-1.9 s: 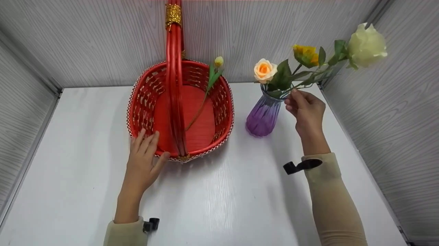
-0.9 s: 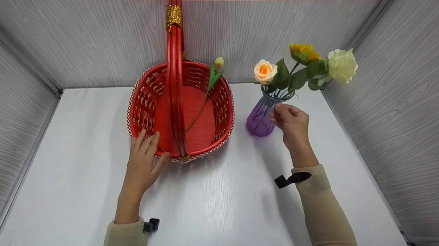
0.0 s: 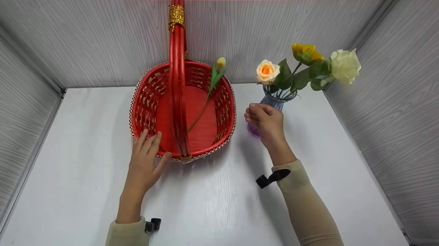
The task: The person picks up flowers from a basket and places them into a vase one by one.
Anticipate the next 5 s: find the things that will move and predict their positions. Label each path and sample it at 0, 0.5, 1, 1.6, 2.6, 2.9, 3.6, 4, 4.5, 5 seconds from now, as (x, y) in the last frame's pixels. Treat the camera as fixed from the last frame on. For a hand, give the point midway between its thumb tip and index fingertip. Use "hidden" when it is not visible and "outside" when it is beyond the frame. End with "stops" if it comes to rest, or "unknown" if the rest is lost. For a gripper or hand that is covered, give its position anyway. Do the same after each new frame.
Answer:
pale yellow tulip: (211, 91) (211, 91) (211, 91) (211, 91) (211, 91) (211, 91) (211, 91) (210, 90) (210, 87) (214, 83)
right hand: (248, 102) (236, 98) (225, 95) (215, 93) (209, 88) (207, 94) (204, 95) (204, 93) (205, 88) (209, 86)

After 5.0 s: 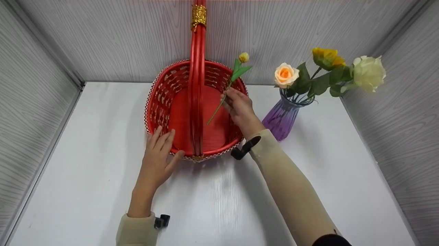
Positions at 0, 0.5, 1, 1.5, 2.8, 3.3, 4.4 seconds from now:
pale yellow tulip: (230, 83) (235, 84) (240, 90) (258, 90) (348, 98) (365, 99) (374, 96)
right hand: (224, 86) (228, 90) (230, 100) (244, 100) (321, 97) (339, 95) (346, 92)

